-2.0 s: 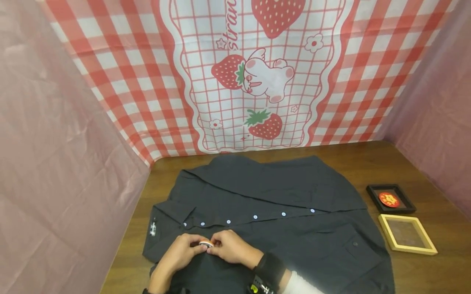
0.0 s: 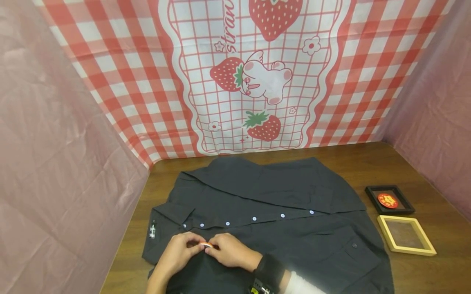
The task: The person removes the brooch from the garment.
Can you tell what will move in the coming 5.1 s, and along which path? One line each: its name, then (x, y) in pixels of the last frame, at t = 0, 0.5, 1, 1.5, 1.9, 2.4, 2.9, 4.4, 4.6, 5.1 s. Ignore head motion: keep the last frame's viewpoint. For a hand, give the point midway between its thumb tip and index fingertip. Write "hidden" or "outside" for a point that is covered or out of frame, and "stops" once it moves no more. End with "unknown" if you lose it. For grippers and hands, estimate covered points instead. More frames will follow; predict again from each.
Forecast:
right hand: (211, 251) (213, 251) (214, 252) (214, 249) (215, 249) (213, 249) (213, 250) (218, 248) (220, 246) (222, 242)

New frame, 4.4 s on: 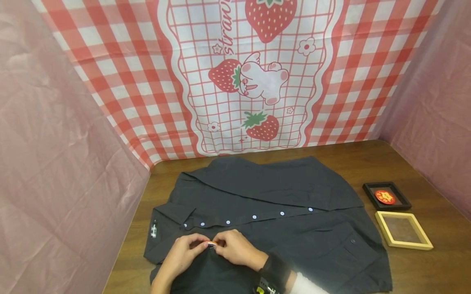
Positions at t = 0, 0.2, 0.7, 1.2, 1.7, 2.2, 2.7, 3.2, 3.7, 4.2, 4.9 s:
left hand: (215, 241) (216, 241) (217, 237) (216, 234) (218, 234) stops
right hand: (218, 246) (220, 244) (222, 240) (219, 239) (220, 239) (222, 241) (221, 238) stops

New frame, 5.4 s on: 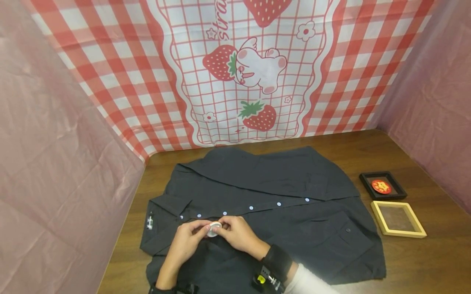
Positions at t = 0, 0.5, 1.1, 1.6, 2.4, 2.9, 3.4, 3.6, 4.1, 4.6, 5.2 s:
round orange brooch: (214, 229) (214, 230) (215, 229) (216, 229) (214, 232) (217, 233) (218, 233) (218, 233) (219, 232) (221, 231) (224, 229)

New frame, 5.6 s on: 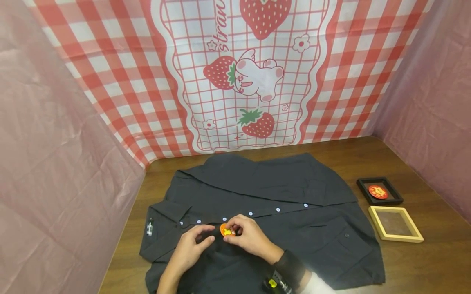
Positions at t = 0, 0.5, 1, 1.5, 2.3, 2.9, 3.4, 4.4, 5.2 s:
round orange brooch: (227, 231) (234, 228) (237, 227) (239, 225) (242, 223) (246, 223) (246, 223) (254, 220) (262, 214)
right hand: (230, 233) (235, 230) (237, 229) (239, 227) (242, 225) (246, 224) (247, 226) (254, 222) (262, 216)

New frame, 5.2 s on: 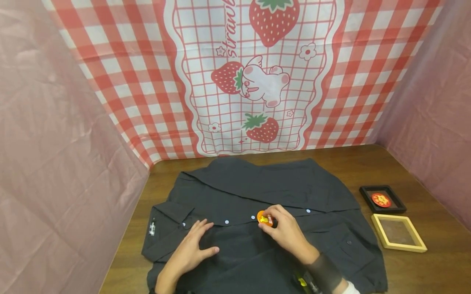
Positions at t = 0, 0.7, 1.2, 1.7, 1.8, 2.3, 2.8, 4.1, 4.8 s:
round orange brooch: (265, 218) (273, 218) (279, 217) (289, 216) (289, 217) (294, 213) (303, 212) (337, 211) (357, 212)
left hand: (220, 235) (218, 234) (218, 233) (218, 232) (218, 232) (217, 231) (218, 230) (216, 225) (214, 226)
right hand: (265, 220) (273, 219) (279, 218) (287, 216) (288, 217) (293, 214) (302, 212) (335, 211) (354, 212)

